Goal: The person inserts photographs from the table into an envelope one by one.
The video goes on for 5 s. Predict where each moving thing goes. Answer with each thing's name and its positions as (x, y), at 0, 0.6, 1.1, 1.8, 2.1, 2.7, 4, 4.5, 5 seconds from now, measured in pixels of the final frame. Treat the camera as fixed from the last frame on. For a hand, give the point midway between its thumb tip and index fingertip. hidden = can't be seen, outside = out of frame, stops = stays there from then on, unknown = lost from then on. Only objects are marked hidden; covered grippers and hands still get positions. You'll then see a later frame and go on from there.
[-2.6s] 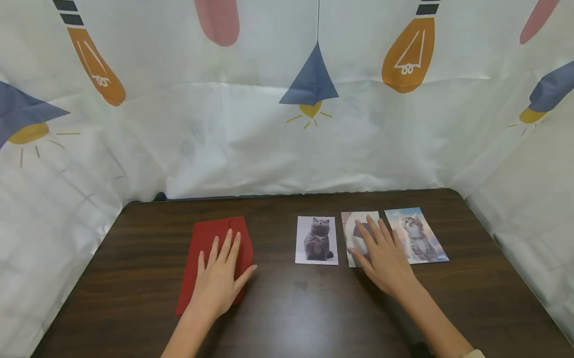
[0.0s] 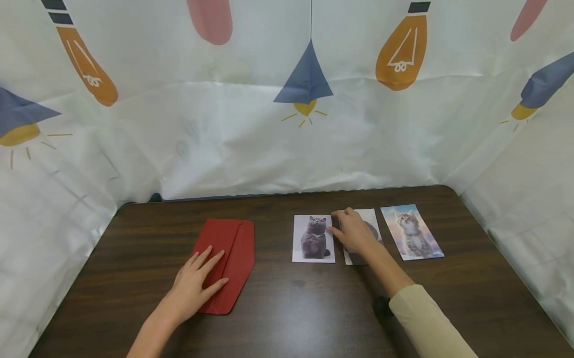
red envelope: (222, 264) (223, 264) (224, 265) (227, 267) (227, 267) (228, 266) (227, 261) (228, 257) (231, 252)
left hand: (215, 270) (205, 270) (203, 270) (205, 269) (206, 269) (211, 273) (210, 268) (210, 265) (213, 262)

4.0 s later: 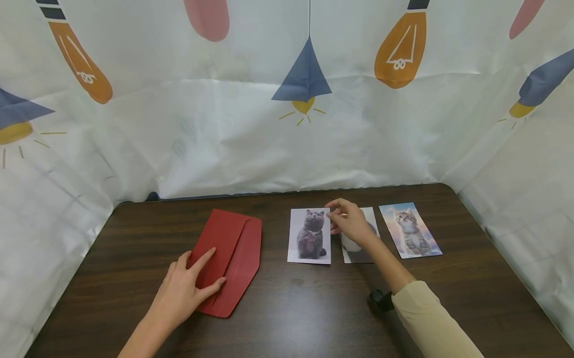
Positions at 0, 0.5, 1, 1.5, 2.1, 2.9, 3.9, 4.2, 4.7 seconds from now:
red envelope: (225, 261) (226, 257) (229, 252) (231, 248) (236, 245) (248, 240) (259, 235) (259, 233) (264, 231)
dark gray cat photo: (309, 236) (311, 235) (312, 235) (310, 235) (302, 236) (296, 240) (288, 241) stops
left hand: (207, 268) (208, 265) (211, 261) (214, 257) (221, 255) (233, 250) (244, 247) (245, 245) (248, 245)
right hand: (319, 212) (321, 211) (322, 211) (322, 211) (315, 212) (308, 214) (303, 219) stops

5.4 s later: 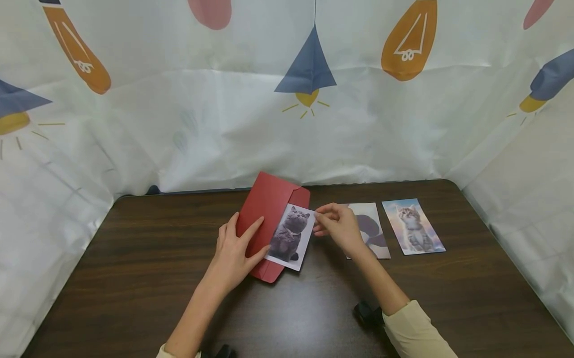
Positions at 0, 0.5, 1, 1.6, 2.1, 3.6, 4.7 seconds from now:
red envelope: (270, 225) (275, 222) (280, 217) (282, 211) (283, 209) (288, 209) (292, 209)
left hand: (255, 237) (260, 234) (265, 230) (268, 224) (269, 222) (275, 222) (278, 222)

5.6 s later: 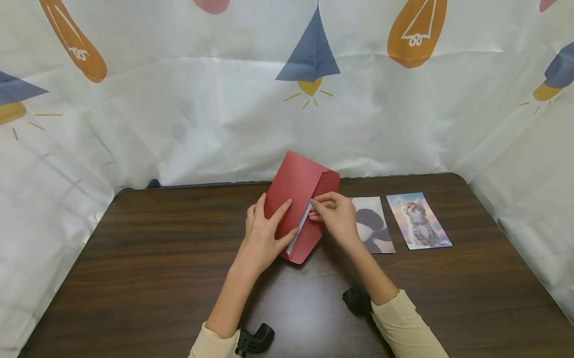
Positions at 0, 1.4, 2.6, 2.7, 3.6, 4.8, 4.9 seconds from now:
red envelope: (299, 205) (292, 206) (291, 211) stops
right hand: (303, 201) (312, 197) (354, 186) (355, 186) (367, 191) (370, 200) (369, 201)

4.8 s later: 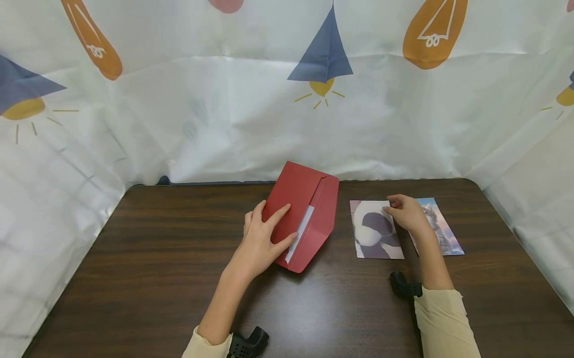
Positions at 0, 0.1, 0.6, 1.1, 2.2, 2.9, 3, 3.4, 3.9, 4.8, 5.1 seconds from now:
red envelope: (299, 215) (299, 215) (299, 215) (301, 215) (297, 211) (293, 209) stops
black-and-white plush toy photo: (376, 229) (376, 230) (374, 232) (372, 233) (367, 231) (363, 229) (363, 229) (361, 228) (358, 228) (354, 226) (352, 226)

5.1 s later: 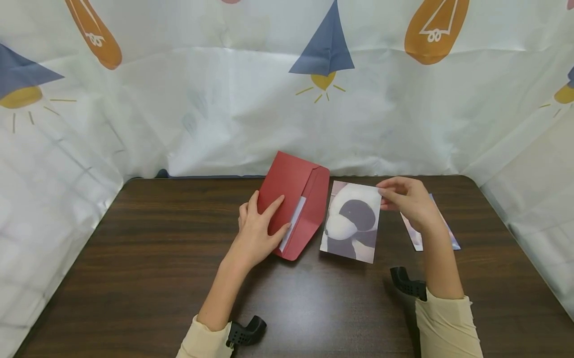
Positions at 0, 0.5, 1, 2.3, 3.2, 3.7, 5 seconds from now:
red envelope: (291, 204) (295, 205) (298, 206) (303, 207) (303, 207) (304, 207) (309, 210)
black-and-white plush toy photo: (352, 221) (347, 221) (340, 223) (328, 224) (320, 224) stops
left hand: (276, 213) (280, 216) (282, 217) (288, 219) (289, 218) (289, 218) (293, 220)
right hand: (372, 190) (366, 191) (359, 193) (347, 193) (339, 194) (338, 196) (329, 198)

